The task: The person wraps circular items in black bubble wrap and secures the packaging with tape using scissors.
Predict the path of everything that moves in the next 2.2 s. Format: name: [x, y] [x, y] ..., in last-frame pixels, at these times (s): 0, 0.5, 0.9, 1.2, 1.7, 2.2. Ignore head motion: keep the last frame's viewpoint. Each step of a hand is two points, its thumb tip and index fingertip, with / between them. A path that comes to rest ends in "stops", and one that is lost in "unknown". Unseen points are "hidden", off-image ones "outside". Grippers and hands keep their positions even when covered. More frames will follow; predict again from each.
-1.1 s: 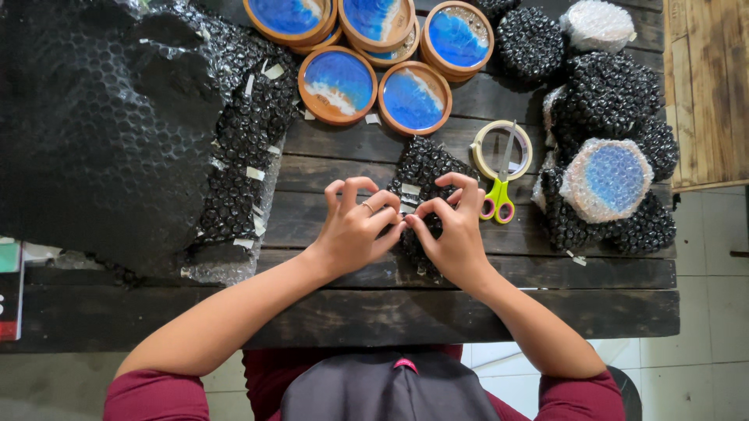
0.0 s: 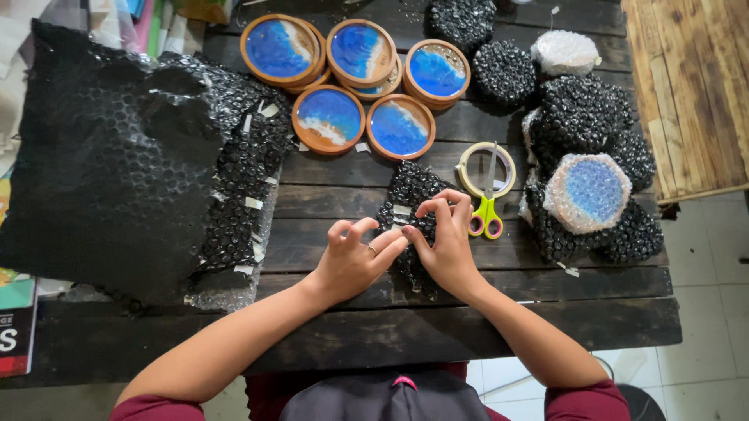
yellow-green handled scissors: [488, 203] [488, 203] [500, 210] [532, 194] [519, 201] [540, 191]
black bubble wrap package with tape strips: [415, 218] [415, 220] [419, 219] [425, 222] [427, 233] [427, 233]
left hand: [390, 245]/[399, 242] [404, 272]/[423, 262] [452, 292]/[443, 241] [437, 238]/[436, 212] [456, 173]/[465, 155] [468, 167]/[466, 157]
right hand: [403, 228]/[422, 215] [461, 205]/[465, 193] [483, 225]/[505, 207] [502, 192]/[512, 173] [476, 199]/[498, 178] [486, 191]/[513, 176]

